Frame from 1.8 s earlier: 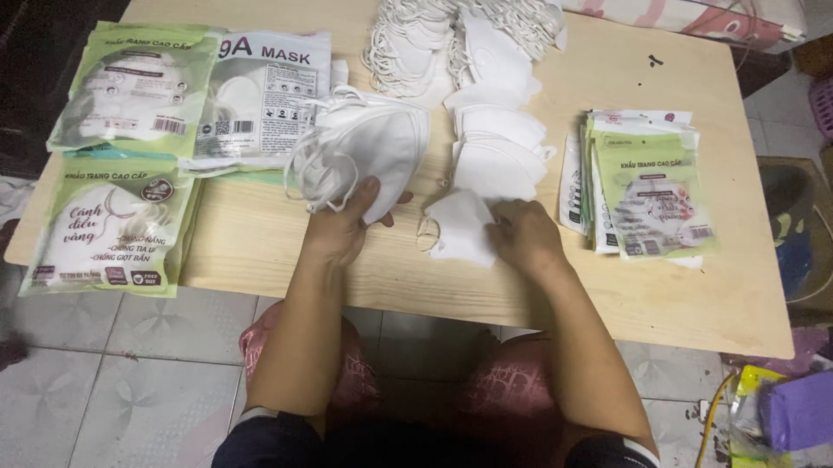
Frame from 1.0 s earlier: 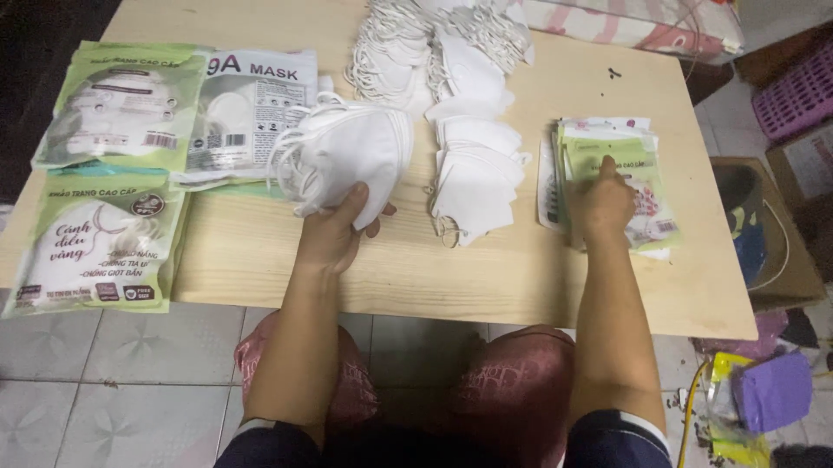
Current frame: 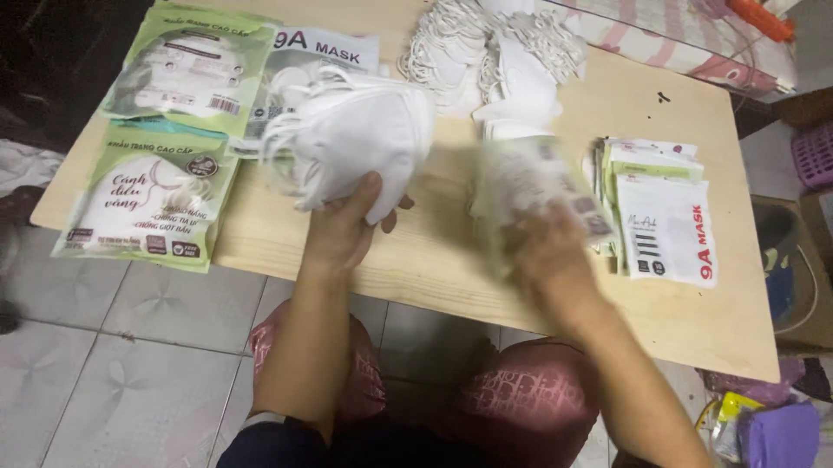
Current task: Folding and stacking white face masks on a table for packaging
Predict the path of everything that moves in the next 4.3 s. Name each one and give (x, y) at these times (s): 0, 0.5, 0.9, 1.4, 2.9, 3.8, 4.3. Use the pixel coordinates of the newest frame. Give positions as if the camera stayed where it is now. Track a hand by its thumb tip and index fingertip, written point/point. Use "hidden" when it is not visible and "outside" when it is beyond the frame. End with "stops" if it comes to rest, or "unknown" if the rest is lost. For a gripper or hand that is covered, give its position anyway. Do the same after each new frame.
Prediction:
bundle of white face masks: (351, 140) (372, 161) (454, 231) (498, 231) (469, 239) (445, 246) hidden
green mask pouch: (536, 202) (420, 214) (420, 214) (405, 185) (385, 230) (400, 232) (411, 234)
left hand: (377, 164)/(380, 167) (390, 199)/(381, 190) (435, 250)/(439, 229) (395, 240)/(402, 211) (428, 239)/(419, 196) (440, 251)/(445, 205) (453, 253)/(462, 211)
right hand: (513, 254)/(511, 251) (470, 198)/(481, 151) (489, 256)/(475, 209) (502, 244)/(504, 215) (480, 255)/(478, 237) (438, 251)/(440, 236) (444, 253)/(444, 240)

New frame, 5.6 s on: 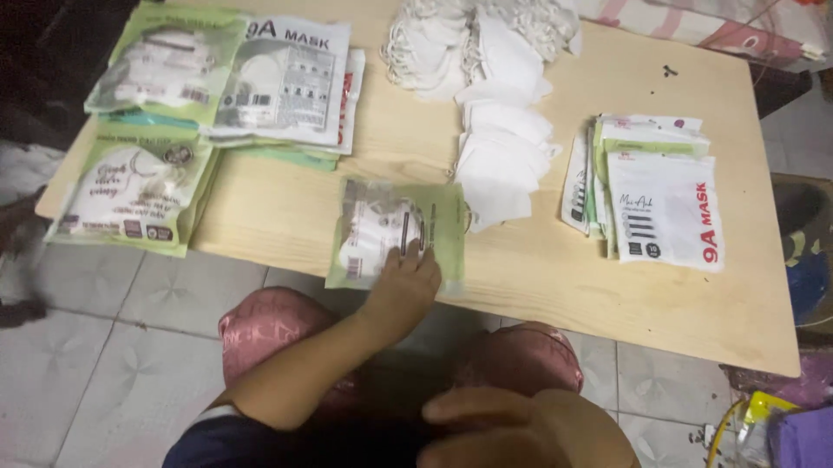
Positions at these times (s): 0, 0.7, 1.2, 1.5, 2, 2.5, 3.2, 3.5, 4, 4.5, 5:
green mask pouch: (397, 235) (405, 234) (398, 244) (422, 216) (428, 232) (455, 222) (419, 229) (280, 156) (84, 207) (117, 187) (121, 184)
left hand: (421, 287)/(431, 266) (437, 207)/(427, 184) (421, 207)/(409, 180) (400, 179)/(393, 180) (381, 182)/(387, 196) (396, 196)/(397, 208) (402, 278)/(414, 266) (261, 208)/(263, 182) (99, 246)/(97, 209) (122, 235)/(133, 190) (130, 245)/(113, 184)
right hand: outside/(459, 458) (477, 253)/(485, 243) (493, 247)/(489, 229) (485, 238)/(510, 191) (486, 220)/(492, 201) (517, 212)/(520, 198) (496, 211)/(478, 205) (492, 230)/(461, 211) (477, 249)/(456, 227) (468, 258)/(449, 235) (466, 261)/(448, 238)

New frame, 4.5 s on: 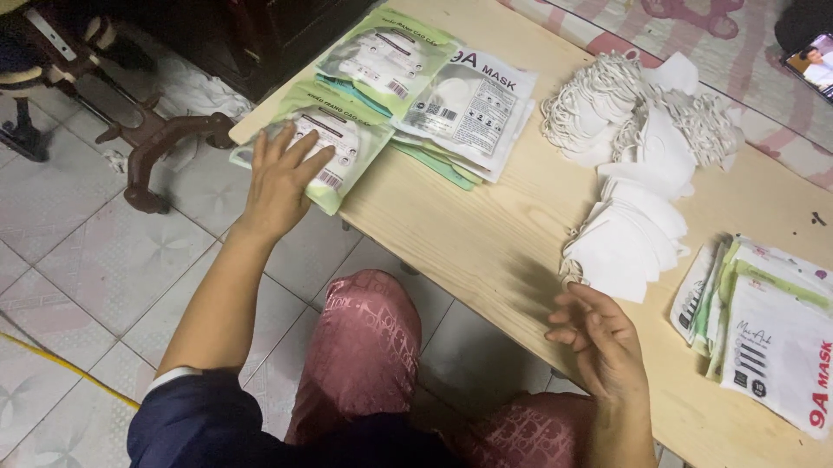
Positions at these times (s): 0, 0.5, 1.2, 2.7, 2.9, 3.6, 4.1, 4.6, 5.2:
green mask pouch: (316, 143) (321, 142) (320, 138) (362, 130) stops
stack of folded white masks: hidden hidden hidden (595, 275) (578, 277) (570, 253) (557, 217) (553, 267) (561, 274)
folded white face mask: hidden hidden hidden (643, 240) (643, 240) (610, 246) (634, 248) (581, 269) (575, 268)
left hand: (304, 180)/(330, 150) (306, 190)/(321, 140) (293, 184)/(319, 133) (592, 249)/(582, 227) (574, 256)/(582, 251) (553, 228)/(562, 222) (543, 199)/(552, 196) (556, 231)/(568, 243) (556, 237)/(567, 250)
right hand: (590, 315)/(572, 288) (585, 318)/(570, 290) (578, 321)/(565, 294) (605, 283)/(608, 278) (591, 279)/(593, 272) (619, 260)/(633, 253) (651, 266)/(675, 257) (599, 275)/(606, 261) (588, 271)/(597, 259)

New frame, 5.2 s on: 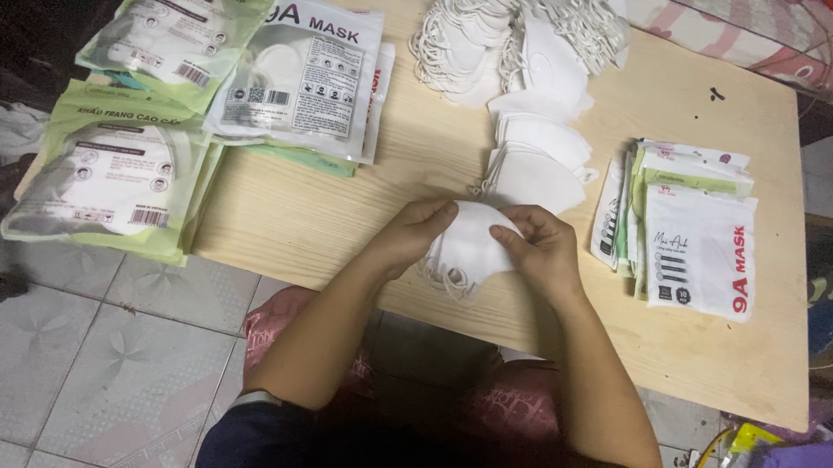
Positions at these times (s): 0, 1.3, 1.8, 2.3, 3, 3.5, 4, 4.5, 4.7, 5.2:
stack of folded white masks: (466, 243) (473, 243) (463, 231) (460, 236) (466, 237) (465, 233) (458, 225) (459, 234) (469, 236) (466, 233)
folded white face mask: (538, 179) (538, 179) (531, 191) (485, 230) (471, 233) hidden hidden hidden hidden hidden
folded white face mask: hidden hidden hidden (531, 180) (531, 180) (531, 180) (556, 188) (482, 230) (475, 232) hidden
left hand: (448, 204)/(467, 212) (451, 209)/(464, 208) (438, 201)/(451, 195) (440, 195)/(455, 191) (449, 206)/(459, 196) (443, 206)/(453, 195) (438, 197)/(449, 185) (438, 194)/(452, 187) (447, 202)/(456, 191) (439, 208)/(452, 170)
right hand: (493, 231)/(500, 213) (534, 206)/(576, 169) (570, 188)/(575, 183) (515, 209)/(518, 206) (498, 216)/(503, 213) (537, 215)/(568, 181) (593, 192)/(601, 189) (510, 218)/(514, 217) (499, 220)/(505, 218) (530, 215)/(566, 177)

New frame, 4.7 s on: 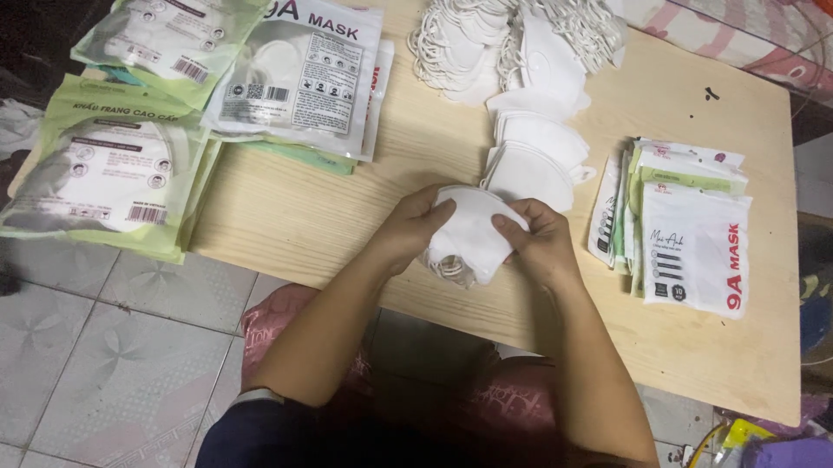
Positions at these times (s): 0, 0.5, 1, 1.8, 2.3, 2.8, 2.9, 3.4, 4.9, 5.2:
folded white face mask: (531, 175) (531, 175) (546, 195) (476, 229) hidden hidden hidden hidden hidden hidden
folded white face mask: hidden hidden hidden (526, 175) (526, 175) (519, 186) (535, 180) (489, 232) hidden hidden
left hand: (448, 199)/(456, 188) (439, 204)/(452, 167) (442, 196)/(455, 192) (449, 195)/(457, 203) (449, 198)/(456, 207) (450, 198)/(456, 208) (447, 196)/(455, 208) (440, 190)/(452, 201) (451, 203)/(457, 211) (452, 203)/(457, 212)
right hand: (498, 217)/(505, 215) (529, 212)/(565, 174) (588, 189)/(593, 188) (514, 205)/(521, 201) (527, 214)/(566, 173) (556, 193)/(557, 187) (576, 189)/(579, 186) (524, 214)/(526, 207) (539, 207)/(554, 183) (532, 204)/(549, 182)

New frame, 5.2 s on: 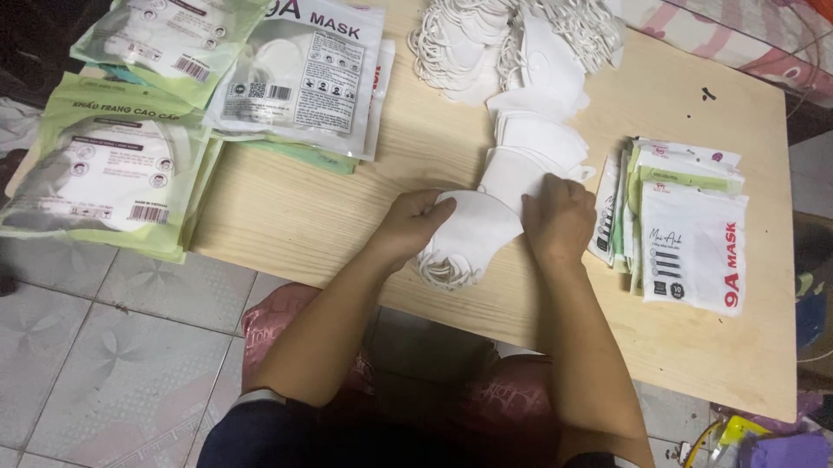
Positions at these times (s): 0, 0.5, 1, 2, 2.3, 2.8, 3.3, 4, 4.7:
stack of folded white masks: (469, 234) (466, 233) (463, 235) (467, 235) (462, 233) (450, 235) (468, 226) (471, 227) (457, 224)
folded white face mask: (515, 177) (534, 181) (490, 225) hidden hidden hidden hidden hidden hidden
folded white face mask: hidden hidden (526, 170) (513, 178) (530, 183) (502, 212) (479, 220) (476, 221) hidden
left hand: (453, 200)/(457, 209) (451, 199)/(456, 209) (441, 187)/(454, 199) (441, 207)/(466, 205) (438, 207)/(459, 208) (439, 177)/(453, 192) (434, 180)/(445, 186) (446, 185)/(452, 191) (438, 189)/(449, 180)
right hand: (531, 202)/(549, 179) (560, 187)/(572, 185) (508, 212)/(520, 208) (523, 206)/(547, 181) (549, 194)/(561, 186) (546, 196)/(548, 181) (515, 208)/(513, 195) (510, 212)/(509, 201) (534, 192)/(556, 172)

